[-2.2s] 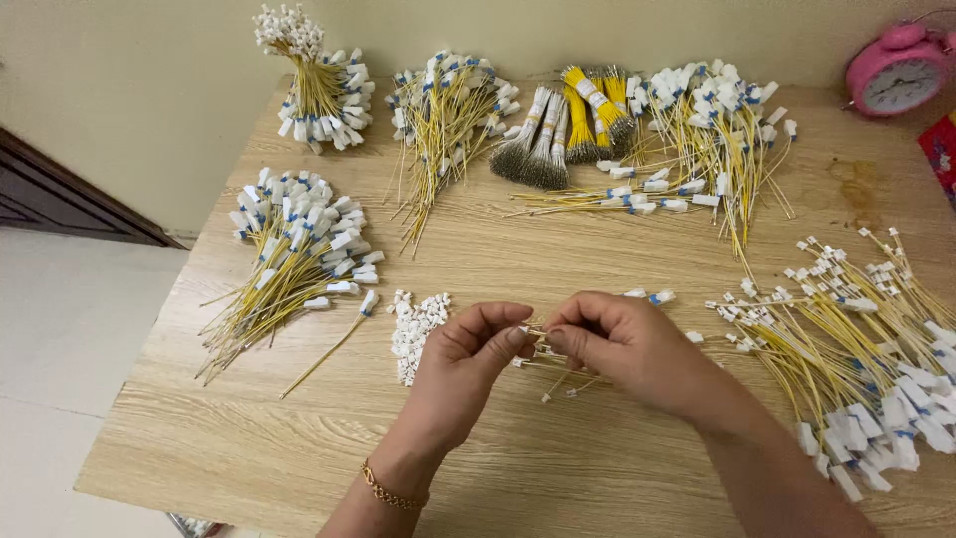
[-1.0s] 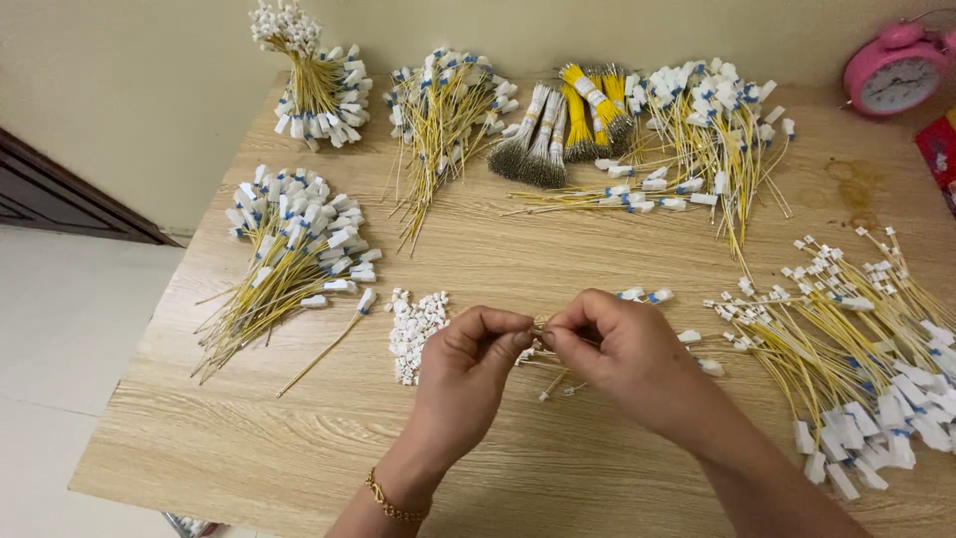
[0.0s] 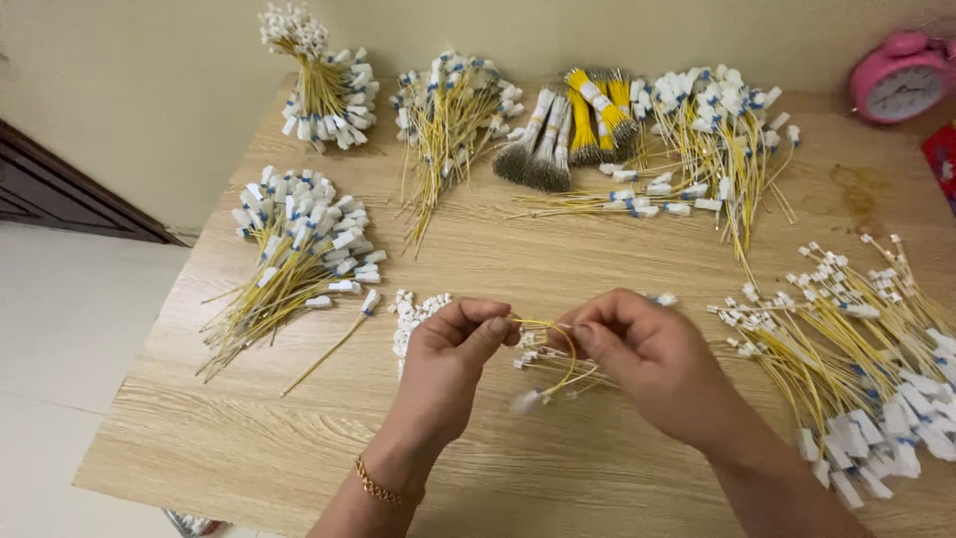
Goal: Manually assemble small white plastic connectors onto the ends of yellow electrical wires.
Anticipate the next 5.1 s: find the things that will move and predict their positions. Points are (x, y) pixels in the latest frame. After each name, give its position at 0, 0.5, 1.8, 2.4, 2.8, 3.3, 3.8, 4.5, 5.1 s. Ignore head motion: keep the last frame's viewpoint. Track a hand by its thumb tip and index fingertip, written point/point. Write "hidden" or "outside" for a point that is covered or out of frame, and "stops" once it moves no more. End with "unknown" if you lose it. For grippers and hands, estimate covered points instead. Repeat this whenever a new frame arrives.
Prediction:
yellow wire with white and blue end: hidden hidden hidden hidden (586, 210) (590, 254) (586, 309) (567, 321) (556, 323)
small white plastic connector: (511, 318) (534, 331) (542, 339) (551, 341) hidden hidden hidden hidden hidden
left hand: (504, 325)/(505, 316) (526, 341)/(530, 329) (532, 346)/(538, 336) (541, 355)/(546, 350) (533, 357)/(533, 331) (576, 309)/(563, 254) (524, 329)/(521, 337) (518, 330)/(523, 321) (506, 322)/(512, 323)
right hand: (585, 339)/(571, 340) (568, 350)/(565, 350) (561, 346)/(555, 351) (568, 359)/(569, 365) (649, 212)/(648, 211) (641, 254)/(642, 215) (670, 315)/(662, 269) (554, 326)/(544, 327) (533, 326)/(525, 321)

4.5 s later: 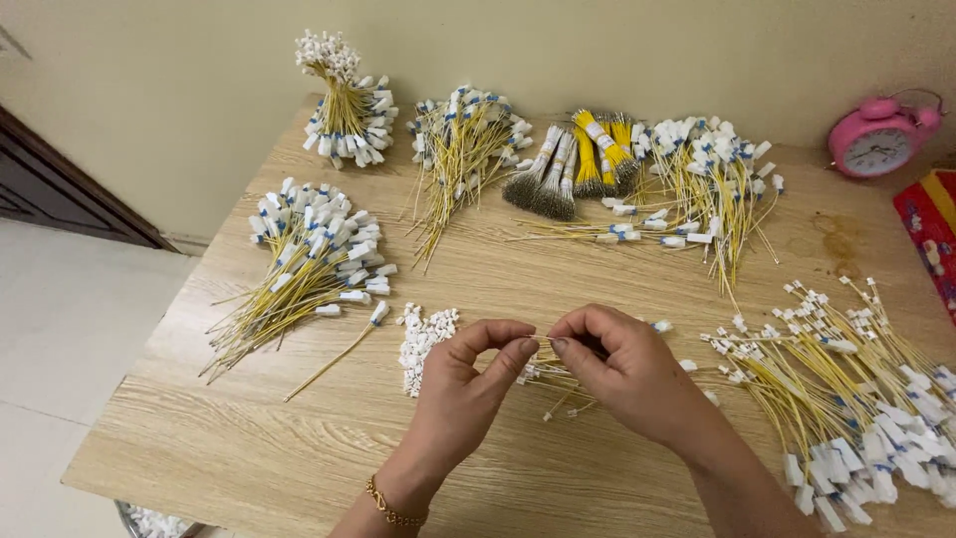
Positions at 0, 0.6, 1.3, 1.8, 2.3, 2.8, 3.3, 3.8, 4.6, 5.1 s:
yellow wire with white and blue end: (575, 344) (565, 345) (568, 349) (583, 335) (586, 340) (580, 358) stops
small white plastic connector: hidden hidden hidden hidden hidden (504, 331) (528, 352) (531, 354) (539, 365) (537, 351)
left hand: (530, 349)/(534, 341) (518, 341)/(523, 343) (518, 344)/(527, 343) (417, 291)/(420, 271) (467, 325)/(462, 320) (505, 340)/(505, 328) (526, 359)/(527, 344) (528, 364)/(529, 349) (531, 370)/(537, 364) (532, 362)/(536, 351)
right hand: (563, 348)/(553, 348) (544, 346)/(536, 341) (544, 353)/(539, 353) (553, 340)/(551, 339) (557, 343)/(552, 340) (551, 362)/(548, 363) (557, 364)/(559, 370) (555, 367)/(564, 377) (558, 375)/(558, 380) (589, 297)/(584, 308)

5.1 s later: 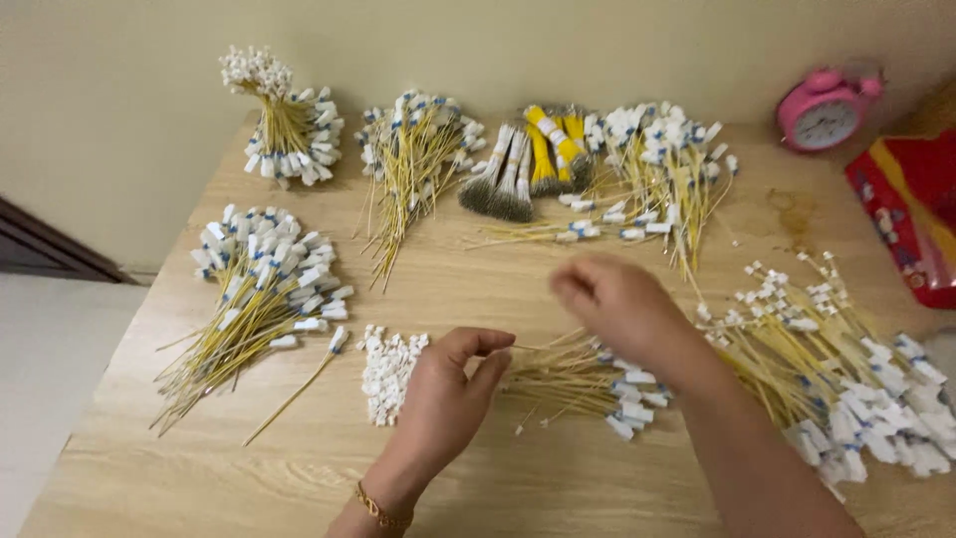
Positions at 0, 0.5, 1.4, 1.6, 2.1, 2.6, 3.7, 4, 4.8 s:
yellow wire with white and blue end: (523, 241) (522, 222) (518, 321) (490, 354) (510, 352) (513, 352) (511, 348) (516, 329) (532, 329)
left hand: (504, 359)/(508, 346) (492, 368)/(494, 345) (475, 337)/(477, 346) (494, 349)/(497, 349) (482, 346)/(486, 343) (486, 340)/(492, 345) (476, 347)/(479, 347) (384, 302)/(385, 283) (441, 318)/(439, 316)
right hand: (557, 285)/(554, 297) (585, 224)/(583, 219) (593, 317)/(587, 282) (513, 346)/(506, 339) (522, 350)/(515, 347) (511, 350)/(500, 343) (509, 350)/(507, 350) (506, 332)/(504, 331) (518, 333)/(515, 335)

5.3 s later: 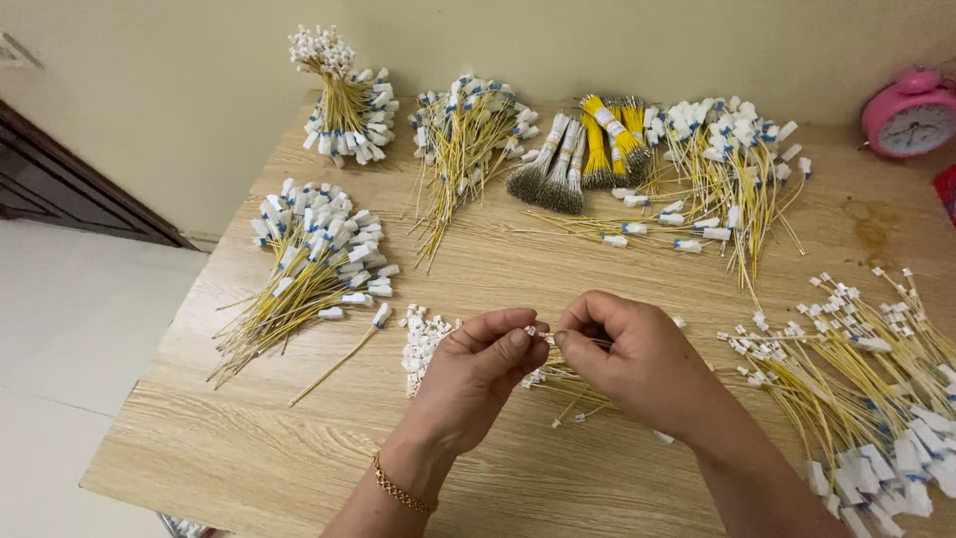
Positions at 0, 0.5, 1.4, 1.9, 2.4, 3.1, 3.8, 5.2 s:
yellow wire with white and blue end: (568, 233) (568, 233) (568, 233) (568, 233) (568, 233) (557, 261) (580, 327) (578, 332)
small white plastic connector: (530, 330) (541, 339) (544, 344) (544, 339) (560, 341) hidden hidden hidden
left hand: (519, 338)/(526, 319) (531, 348)/(534, 333) (537, 352)/(539, 341) (534, 350)/(539, 336) (550, 355)/(558, 348) (553, 319)/(536, 269) (535, 337)/(537, 342) (525, 333)/(534, 326)
right hand: (566, 346)/(564, 353) (566, 353)/(567, 356) (560, 358)/(564, 362) (563, 351)/(562, 354) (584, 319)/(591, 336) (605, 270)/(598, 235) (590, 341)/(584, 316) (560, 332)/(555, 339)

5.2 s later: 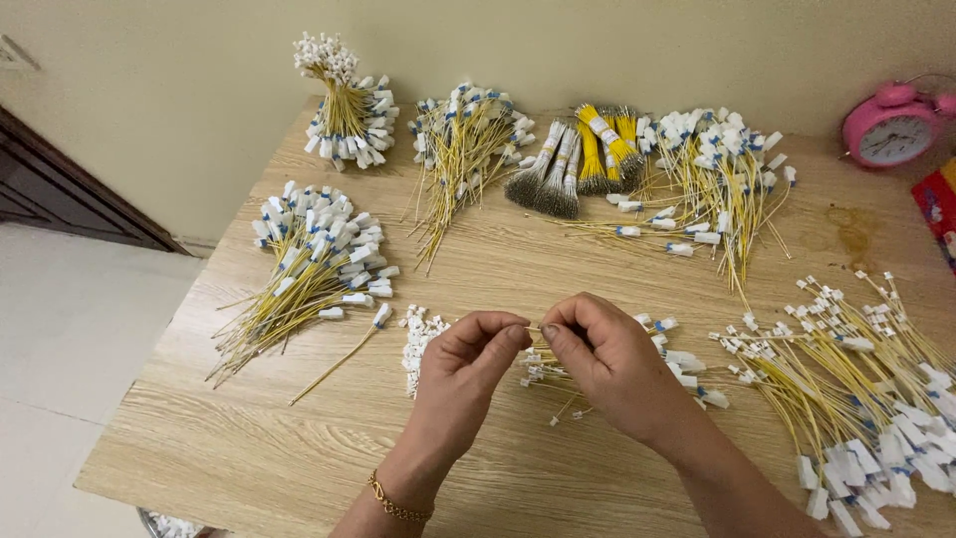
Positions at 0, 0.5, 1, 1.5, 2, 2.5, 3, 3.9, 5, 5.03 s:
small white plastic connector: hidden hidden hidden (455, 324) (502, 331) (533, 330) (536, 332) (531, 319) (530, 329) (530, 330)
left hand: (519, 336)/(528, 329) (495, 321)/(504, 313) (465, 332)/(462, 326) (465, 359)/(462, 344) (498, 347)/(496, 333) (521, 340)/(524, 327) (528, 341)/(533, 336) (524, 329)/(531, 324) stops
right hand: (553, 335)/(548, 342) (536, 333)/(530, 331) (542, 332)/(540, 332) (543, 337)/(537, 333) (550, 343)/(547, 343) (554, 339)/(548, 346) (551, 335)/(547, 345) (549, 327)/(545, 335) (551, 340)/(552, 346) (551, 340)/(552, 346)

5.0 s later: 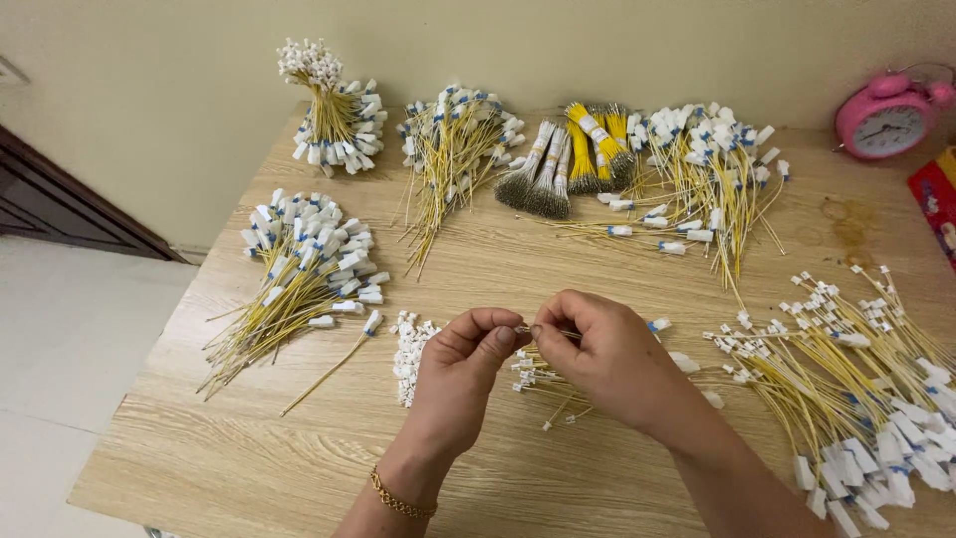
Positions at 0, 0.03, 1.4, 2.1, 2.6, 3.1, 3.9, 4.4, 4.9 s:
yellow wire with white and blue end: (571, 226) (571, 226) (557, 230) (556, 325) (556, 328) (554, 326) (562, 335) (566, 326) (562, 326)
left hand: (511, 335)/(518, 325) (514, 335)/(520, 326) (528, 318)/(509, 271) (521, 342)/(522, 351) (513, 340)/(518, 328) (515, 338)/(523, 333) (503, 335)/(510, 337) (426, 303)/(432, 289) (453, 327)/(443, 323)
right hand: (542, 339)/(543, 345) (542, 339)/(543, 345) (612, 235)/(616, 226) (559, 341)/(548, 315) (545, 338)/(537, 333) (532, 339)/(530, 337) (536, 345)/(532, 345) (535, 332)/(531, 331) (533, 332)/(529, 330)

